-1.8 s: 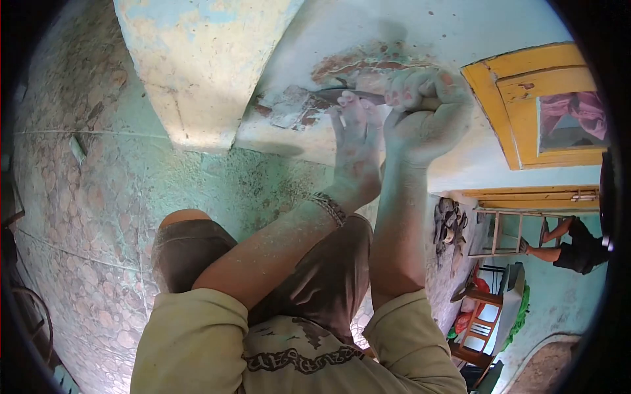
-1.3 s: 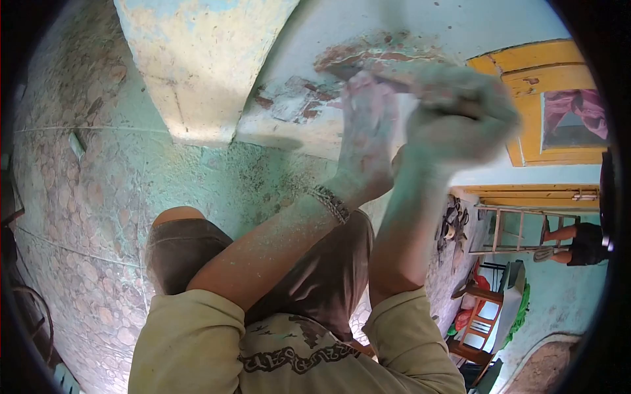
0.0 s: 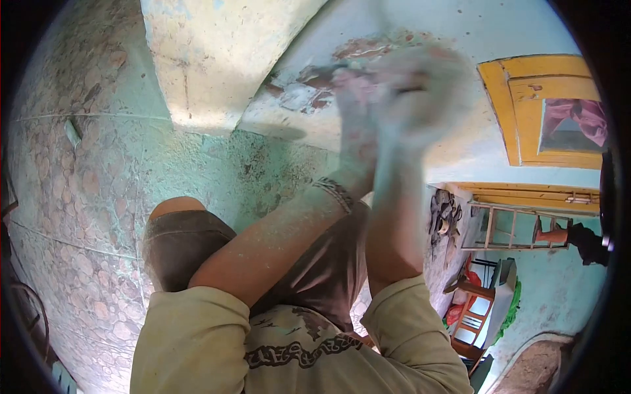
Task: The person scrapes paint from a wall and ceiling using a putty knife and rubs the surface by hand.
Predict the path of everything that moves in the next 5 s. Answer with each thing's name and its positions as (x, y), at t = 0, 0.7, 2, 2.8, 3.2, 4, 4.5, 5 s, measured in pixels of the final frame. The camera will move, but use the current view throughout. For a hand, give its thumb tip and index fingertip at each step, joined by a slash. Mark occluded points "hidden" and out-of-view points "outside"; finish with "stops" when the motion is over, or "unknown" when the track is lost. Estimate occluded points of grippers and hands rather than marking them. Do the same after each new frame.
putty knife with wooden handle: (363, 79) (392, 84) (347, 85) (320, 79) (293, 78) (385, 117) (358, 104) (350, 103)
left hand: (405, 127)/(377, 77) (418, 135)/(394, 81) (386, 129)/(346, 76) (350, 100)/(338, 87) (332, 102)/(321, 87) (382, 165)/(365, 112) (382, 147)/(346, 101) (379, 143)/(335, 103)
right hand: (445, 56)/(423, 65) (481, 87)/(452, 95) (413, 69)/(393, 73) (375, 51)/(362, 67) (330, 57)/(323, 60) (445, 125)/(440, 124) (399, 108)/(396, 104) (377, 106)/(376, 102)

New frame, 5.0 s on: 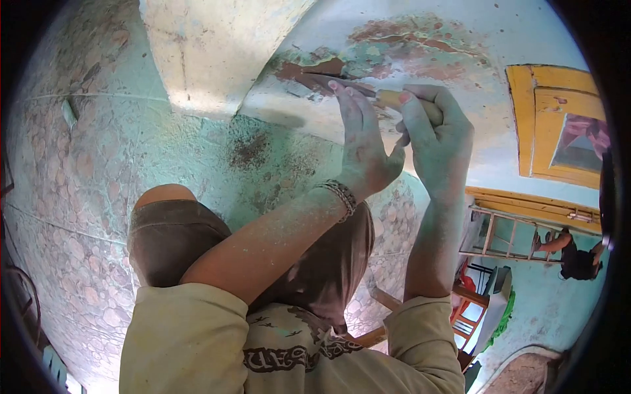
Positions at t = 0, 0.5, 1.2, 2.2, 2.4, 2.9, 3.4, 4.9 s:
putty knife with wooden handle: (365, 92) (341, 88) (351, 101) (342, 159) (337, 180) (305, 183) (282, 161) (322, 83)
left hand: (391, 139)/(348, 91) (387, 131)/(336, 87) (389, 147)/(364, 107) (294, 183)/(293, 179) (242, 166)/(239, 156) (246, 140)/(260, 137) (248, 132)/(258, 129) (291, 93)/(301, 79)
right hand: (396, 98)/(395, 93) (375, 93)/(377, 88) (369, 107)/(372, 99) (366, 149)/(365, 150) (359, 176)/(354, 178) (318, 197)/(311, 193) (284, 172)/(277, 171) (378, 73)/(344, 75)

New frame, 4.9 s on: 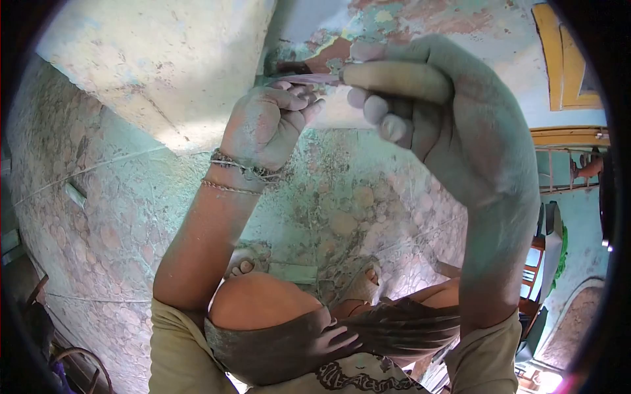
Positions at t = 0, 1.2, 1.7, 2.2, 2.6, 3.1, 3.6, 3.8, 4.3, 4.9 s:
putty knife with wooden handle: (340, 78) (448, 188) (433, 196) (428, 188) (427, 187) (427, 188) (426, 186) (424, 186) (430, 188) (436, 187)
left hand: (299, 97)/(304, 77) (324, 124)/(291, 104) (342, 65)/(280, 78) (357, 68)/(296, 61) (342, 55)/(280, 63) (326, 27)/(259, 47) (335, 70)/(276, 93) (372, 55)/(284, 65) (386, 97)/(322, 83) (373, 102)/(311, 84)
right hand: (413, 44)/(364, 58) (482, 190)/(469, 203) (445, 196)/(448, 207) (441, 187)/(446, 199) (442, 187)/(444, 197) (442, 188)/(446, 199) (441, 187)/(445, 199) (441, 188)/(444, 199) (445, 188)/(449, 201) (448, 189)/(449, 200)

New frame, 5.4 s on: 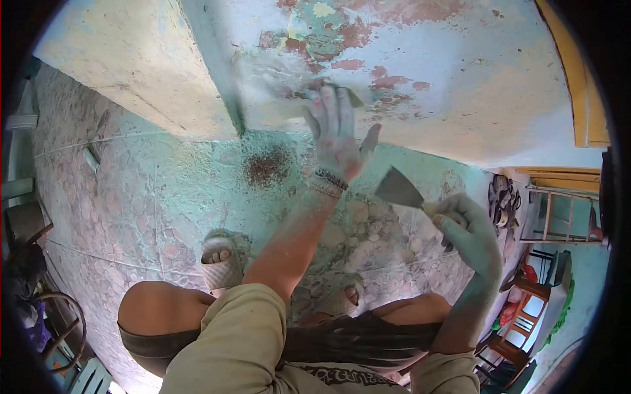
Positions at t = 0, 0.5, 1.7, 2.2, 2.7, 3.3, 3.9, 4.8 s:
putty knife with wooden handle: (418, 202) (440, 82) (392, 193) (422, 202) (438, 169) (520, 106) (503, 113) (470, 119)
left hand: (377, 122)/(330, 86) (355, 132)/(319, 96) (327, 88)/(262, 70) (349, 140)/(338, 131) (385, 143)/(395, 142) (350, 143)/(349, 153) (344, 144)/(342, 150) (341, 140)/(338, 146)
right hand: (441, 214)/(442, 211) (499, 110)/(501, 84) (423, 203)/(427, 183) (447, 206)/(452, 190) (481, 174)/(474, 162) (589, 131)/(574, 93) (535, 120)/(534, 89) (504, 105)/(506, 85)

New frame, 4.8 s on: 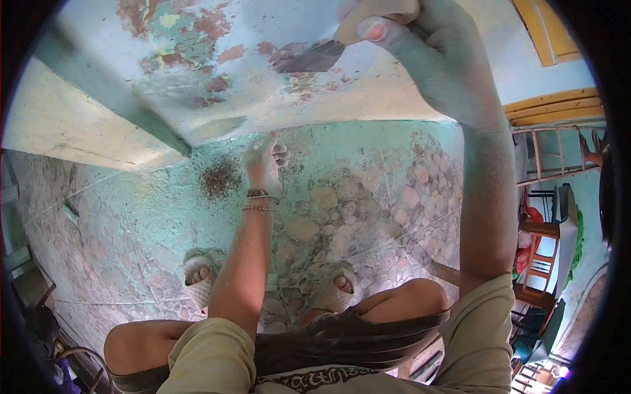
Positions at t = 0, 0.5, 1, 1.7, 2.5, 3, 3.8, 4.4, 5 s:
putty knife with wooden handle: (337, 45) (340, 73) (338, 154) (362, 171) (460, 91) (452, 60) (454, 19) outside outside
left hand: (274, 131)/(275, 138) (271, 129)/(275, 142) (272, 121)/(263, 116) (328, 59)/(327, 6) (416, 96)/(436, 63) unknown
right hand: (372, 4)/outside (373, 47)/(373, 27) (340, 136)/(346, 130) (356, 145)/(360, 141) (476, 125)/(460, 102) (466, 92)/(453, 65) (488, 74)/(474, 41) (506, 48)/(483, 16) (480, 33)/outside

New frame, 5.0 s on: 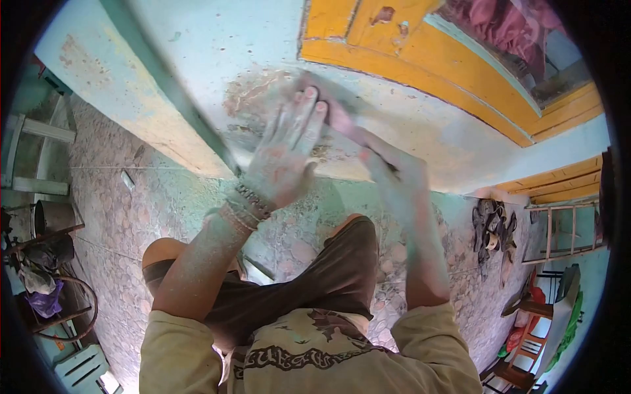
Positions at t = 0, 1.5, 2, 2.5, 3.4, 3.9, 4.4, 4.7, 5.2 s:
putty knife with wooden handle: (347, 126) (271, 136) (265, 129) (261, 125) (267, 118) (264, 96) (260, 99) (271, 74) (254, 76)
right hand: (368, 154)/(366, 131) (277, 155)/(274, 143) (264, 141)/(257, 139) (259, 128)/(251, 133) (266, 126)/(258, 119) (261, 111)/(253, 108) (263, 105)/(258, 94) (269, 94)/(260, 95) (259, 82)/(250, 88)

